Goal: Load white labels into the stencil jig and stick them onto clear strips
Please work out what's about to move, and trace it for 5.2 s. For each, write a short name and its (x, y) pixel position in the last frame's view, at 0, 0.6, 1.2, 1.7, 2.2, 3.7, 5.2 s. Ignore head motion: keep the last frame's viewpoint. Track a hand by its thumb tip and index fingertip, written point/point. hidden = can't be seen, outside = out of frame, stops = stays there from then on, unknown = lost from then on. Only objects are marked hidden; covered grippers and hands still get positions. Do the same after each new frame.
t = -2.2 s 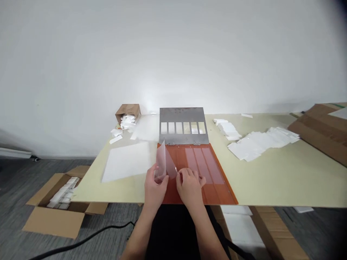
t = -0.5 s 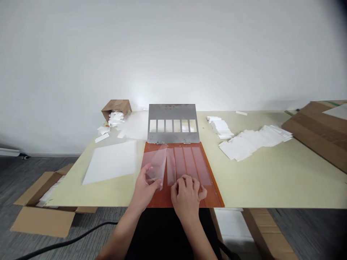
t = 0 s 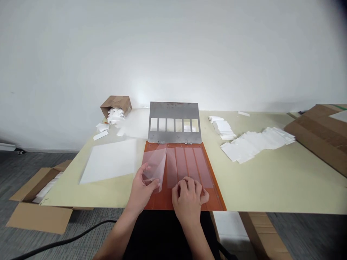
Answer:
clear plastic backing sheet: (156, 166) (151, 164) (147, 164) (149, 161) (146, 162) (145, 161) (143, 160)
left hand: (162, 179)/(149, 164) (155, 177)/(143, 164) (147, 177)/(140, 165) (148, 176)/(145, 166) (151, 181)/(150, 171) (149, 180)/(126, 160) (143, 177)/(128, 162)
right hand: (180, 186)/(179, 187) (177, 185)/(175, 180) (173, 183)/(174, 179) (173, 184)/(174, 177) (158, 185)/(157, 187) (167, 185)/(165, 188) (149, 186)/(153, 180)

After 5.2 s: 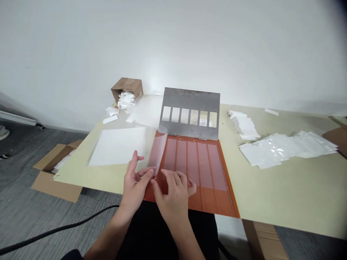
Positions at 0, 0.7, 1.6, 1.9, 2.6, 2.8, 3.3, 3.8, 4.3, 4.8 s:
clear plastic backing sheet: (156, 153) (152, 156) (131, 158) (130, 159) (120, 150) (106, 145) stops
clear plastic strip: (159, 153) (157, 152) (153, 160) (155, 155) (157, 157) stops
left hand: (152, 169)/(137, 150) (152, 173)/(141, 154) (142, 174)/(124, 150) (140, 171)/(120, 149) (117, 158)/(92, 149) (119, 159)/(95, 150) (142, 131)/(130, 119) (155, 125)/(157, 120) (157, 128)/(157, 120) (158, 129)/(158, 120)
right hand: (157, 179)/(161, 173) (160, 178)/(157, 179) (163, 174)/(160, 176) (164, 176)/(162, 178) (155, 180)/(154, 176) (154, 179)/(154, 175) (148, 181)/(151, 172) (145, 179)/(151, 170) (144, 179)/(152, 170) (166, 180)/(171, 171)

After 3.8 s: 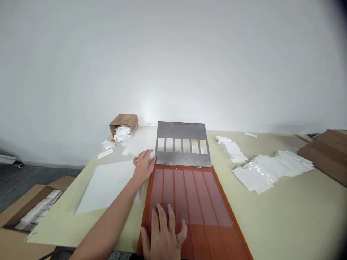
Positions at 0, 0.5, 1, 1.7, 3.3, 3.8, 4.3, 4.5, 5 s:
gray metal hinged stencil plate: (182, 144) (182, 144) (182, 144) (182, 144) (192, 189) (189, 202) (190, 207) (190, 208) (188, 206)
right hand: (144, 224)/(150, 210) (143, 223)/(152, 209) (167, 223)/(172, 209) (182, 176)/(182, 167) (191, 202)/(191, 194) (190, 223)/(189, 219) (181, 235)/(189, 232) (179, 238)/(189, 232) (196, 182)/(197, 174)

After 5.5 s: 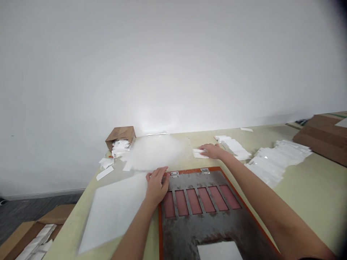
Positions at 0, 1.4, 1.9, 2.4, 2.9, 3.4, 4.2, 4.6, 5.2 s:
small stack of white labels: (200, 153) (167, 172) stops
white rectangular label: hidden hidden (170, 173) (170, 203) stops
white rectangular label: hidden hidden hidden hidden hidden hidden hidden (169, 175) (181, 198)
right hand: (201, 153)/(201, 149) (173, 169)/(168, 168) (174, 168)/(172, 170) (170, 191)/(170, 193) (171, 191)/(170, 194) (172, 189)/(170, 188) (175, 174)/(171, 168) (174, 173)/(173, 174) (182, 191)/(181, 188)

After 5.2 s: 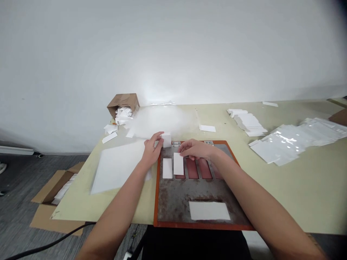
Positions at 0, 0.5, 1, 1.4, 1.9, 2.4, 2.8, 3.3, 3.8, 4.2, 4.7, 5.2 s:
small stack of white labels: (166, 139) (167, 139) (167, 140) (169, 141) (169, 142) (169, 141) (169, 141) (169, 141) (169, 141) (173, 143) stops
white rectangular label: hidden hidden hidden hidden (171, 143) (188, 164) (193, 166) stops
left hand: (162, 139)/(164, 134) (162, 139)/(164, 133) (162, 139)/(164, 134) (164, 141)/(167, 136) (163, 140)/(167, 136) (164, 141)/(166, 136) (164, 141)/(166, 135) (164, 141)/(166, 135) (165, 140)/(167, 136) (168, 143)/(170, 138) stops
right hand: (180, 157)/(179, 155) (182, 160)/(180, 159) (180, 154)/(178, 151) (178, 141)/(173, 136) (177, 141)/(173, 141) (191, 154)/(191, 155) (195, 158)/(194, 158) (195, 158)/(194, 159) (194, 159)/(194, 158) (192, 169)/(193, 165) stops

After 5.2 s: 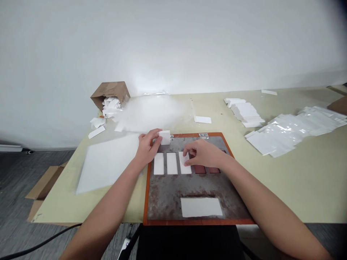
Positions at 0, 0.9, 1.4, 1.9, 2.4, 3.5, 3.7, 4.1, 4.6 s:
small stack of white labels: (165, 137) (165, 137) (165, 137) (172, 141) stops
white rectangular label: hidden hidden hidden hidden (174, 142) (200, 162) stops
left hand: (159, 137)/(161, 132) (159, 137)/(161, 132) (159, 137)/(162, 132) (166, 141)/(168, 135) stops
right hand: (186, 164)/(187, 159) (186, 164)/(185, 158) (185, 164)/(185, 159) (185, 142)/(178, 136) (185, 143)/(178, 139) (201, 154)/(200, 153) stops

